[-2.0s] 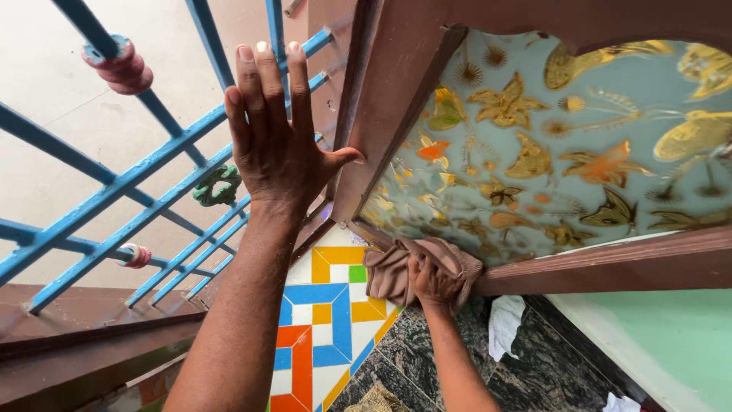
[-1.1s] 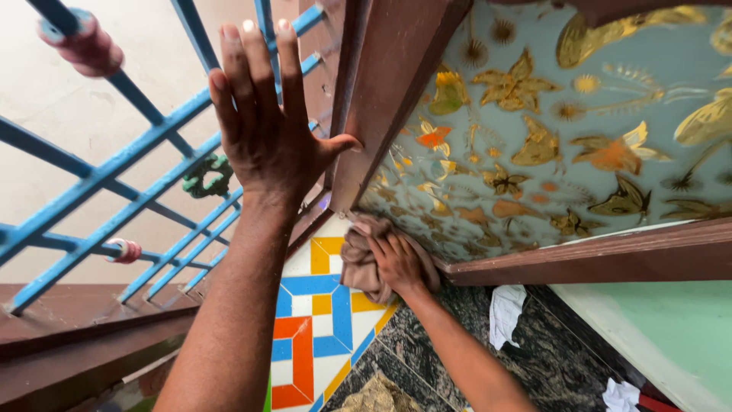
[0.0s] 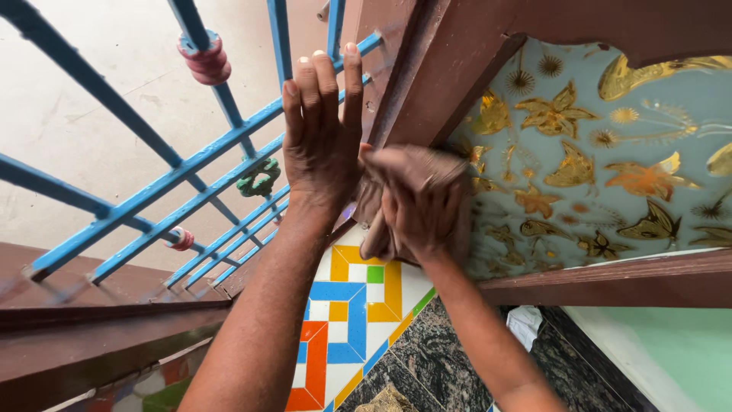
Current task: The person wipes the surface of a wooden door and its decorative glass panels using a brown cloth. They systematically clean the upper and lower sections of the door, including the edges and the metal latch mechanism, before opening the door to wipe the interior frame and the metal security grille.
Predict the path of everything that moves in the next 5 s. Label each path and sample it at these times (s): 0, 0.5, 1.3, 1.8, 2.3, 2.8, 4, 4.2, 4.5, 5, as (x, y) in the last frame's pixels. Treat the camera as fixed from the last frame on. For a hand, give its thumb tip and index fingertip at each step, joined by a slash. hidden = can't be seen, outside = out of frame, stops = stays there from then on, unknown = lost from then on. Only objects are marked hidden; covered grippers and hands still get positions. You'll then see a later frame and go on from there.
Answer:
brown cloth: (412, 197) (403, 179) (443, 208) (491, 175) (547, 240) outside (580, 288) (553, 281) (501, 295) (457, 322)
brown wooden shutter with decorative glass panel: (555, 166) (555, 166) (555, 166) (555, 166) (555, 166) (555, 166) (544, 150) (519, 155) (510, 159) (494, 151)
left hand: (350, 135)/(347, 57) (339, 126)/(331, 55) (378, 152)/(339, 57) (358, 143)/(336, 57) (342, 146)/(326, 52) (442, 148)/(437, 104) outside outside outside outside
right hand: (385, 194)/(391, 168) (363, 171)/(374, 148) (422, 189)/(438, 161) (462, 159)/(478, 113) (567, 229)/(568, 210) outside (561, 257)/(663, 272) (526, 260)/(605, 276) (474, 277)/(526, 290) (425, 283)/(448, 291)

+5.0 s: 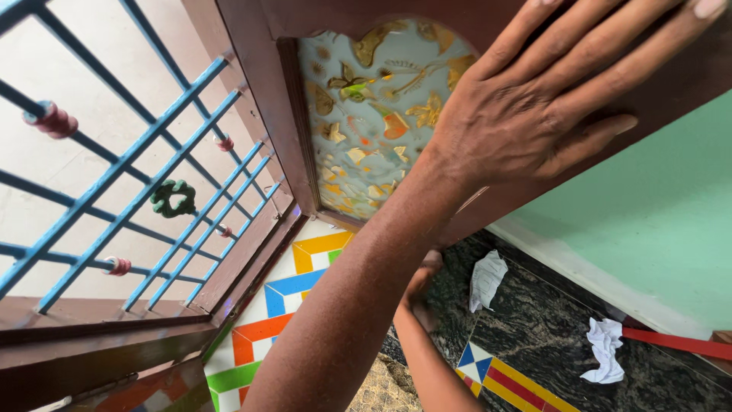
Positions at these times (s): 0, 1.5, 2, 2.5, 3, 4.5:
brown cloth: (429, 286) (521, 337) (462, 268) outside (194, 130) outside
brown wooden shutter with decorative glass panel: (389, 120) (357, 173) (182, 200) (81, 278) outside (44, 221)
left hand: (627, 119)/(675, 35) (637, 232)/(707, 87) unknown
right hand: (390, 258)/(416, 261) (543, 329)/(499, 289) (554, 223)/(488, 189) unknown

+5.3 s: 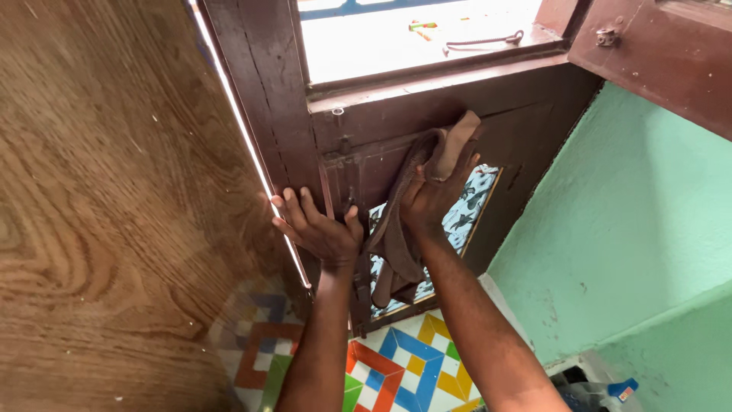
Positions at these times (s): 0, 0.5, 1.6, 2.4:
brown cloth: (409, 212) (412, 208) (493, 204) (437, 236)
left hand: (351, 207)/(303, 190) (354, 229)/(298, 200) (367, 242)/(318, 231) (355, 243)/(322, 232)
right hand: (421, 165)/(452, 137) (421, 170)/(465, 149) (475, 171)/(514, 150) (440, 206)/(469, 192)

